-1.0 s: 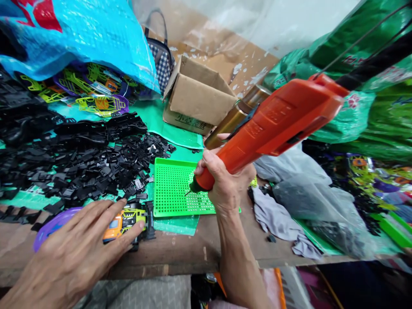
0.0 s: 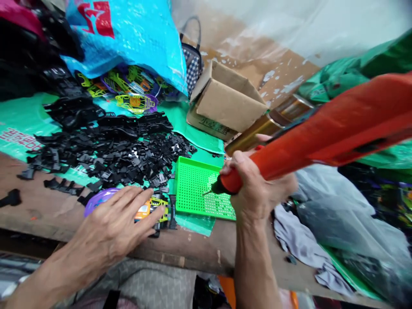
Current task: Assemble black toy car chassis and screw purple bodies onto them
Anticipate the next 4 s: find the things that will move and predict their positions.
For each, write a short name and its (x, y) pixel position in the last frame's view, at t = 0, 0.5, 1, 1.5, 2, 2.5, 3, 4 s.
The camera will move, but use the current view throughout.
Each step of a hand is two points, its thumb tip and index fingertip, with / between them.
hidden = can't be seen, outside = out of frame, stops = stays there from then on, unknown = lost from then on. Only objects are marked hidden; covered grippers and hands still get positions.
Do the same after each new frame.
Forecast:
red electric screwdriver: (322, 137) hidden (229, 147) hidden (346, 167) (332, 166) (248, 187) hidden
left hand: (149, 219)/(161, 208) (151, 221)/(156, 201) (152, 223)/(156, 200) (150, 218)/(160, 206) stops
right hand: (237, 152)/(257, 138) (199, 145)/(226, 127) (195, 157)/(216, 149) (232, 155)/(260, 121) (248, 176)/(265, 163) (237, 175)/(252, 167) (239, 166)/(255, 144) (201, 176)/(222, 147)

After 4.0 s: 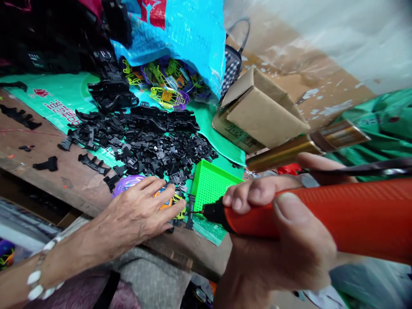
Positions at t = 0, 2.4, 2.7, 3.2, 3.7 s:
red electric screwdriver: (335, 215) hidden hidden hidden (337, 207)
left hand: (169, 218)/(182, 204) (195, 223)/(195, 226) (196, 219)/(193, 225) (176, 223)/(190, 205) (171, 220)/(180, 205)

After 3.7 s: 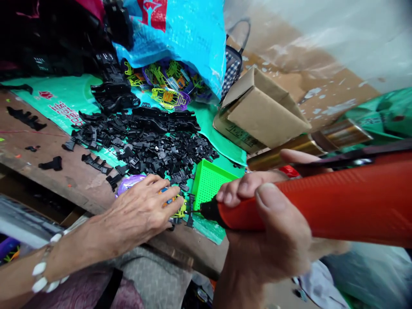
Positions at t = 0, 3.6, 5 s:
purple and lime toy car body: (171, 100) (171, 100) (61, 98)
black toy car chassis: (116, 97) (116, 97) (93, 143)
left hand: (172, 219)/(181, 203) (51, 79)/(53, 74) (64, 132)/(74, 120)
right hand: (259, 181)/(255, 187) (133, 167)/(131, 157) (72, 81)/(29, 21)

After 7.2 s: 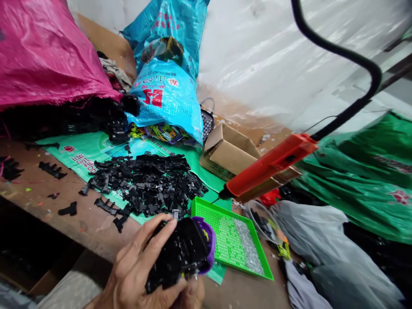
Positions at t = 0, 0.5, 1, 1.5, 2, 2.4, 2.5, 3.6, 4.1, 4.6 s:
purple and lime toy car body: (201, 245) (207, 245) (201, 247) (188, 251) (159, 230) (158, 226) (165, 233) (160, 214) (167, 209) (151, 207)
black toy car chassis: (177, 256) (182, 258) (178, 259) (170, 282) (146, 260) (145, 254) (153, 267) (156, 233) (163, 221) (145, 219)
left hand: (173, 270)/(170, 222) (177, 271)/(175, 226) (166, 262)/(183, 235) outside/(186, 242) (143, 243)/(149, 218) (138, 237)/(144, 214) (145, 245)/(150, 221) (148, 251)/(154, 222) (154, 237)/(160, 214) (134, 236)/(143, 215)

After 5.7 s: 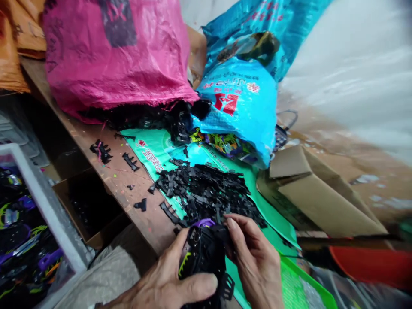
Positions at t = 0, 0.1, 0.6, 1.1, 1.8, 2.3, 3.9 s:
purple and lime toy car body: (210, 242) (209, 243) (261, 305) outside outside outside outside
black toy car chassis: (214, 278) (215, 283) outside outside outside outside outside
small black plastic bumper piece: (220, 232) (225, 243) outside outside outside outside outside
right hand: (227, 223)/(221, 225) (237, 239)/(228, 238) outside outside outside outside outside

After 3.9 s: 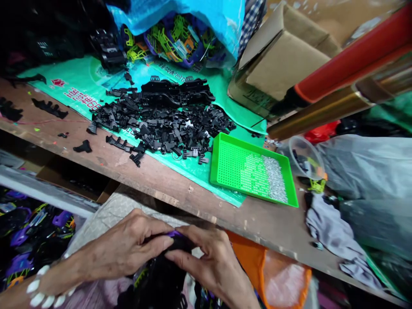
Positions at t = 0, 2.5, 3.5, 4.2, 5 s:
purple and lime toy car body: (169, 239) (173, 212) (161, 225) (161, 230) (160, 235)
black toy car chassis: (160, 276) (155, 258) (150, 271) (150, 279) (148, 282)
small black plastic bumper piece: (180, 244) (175, 215) (159, 227) (160, 234) (158, 238)
right hand: (169, 254)/(169, 243) (185, 221)/(174, 206) (171, 249)/(165, 225) (163, 266)/(172, 229) (163, 267)/(170, 229)

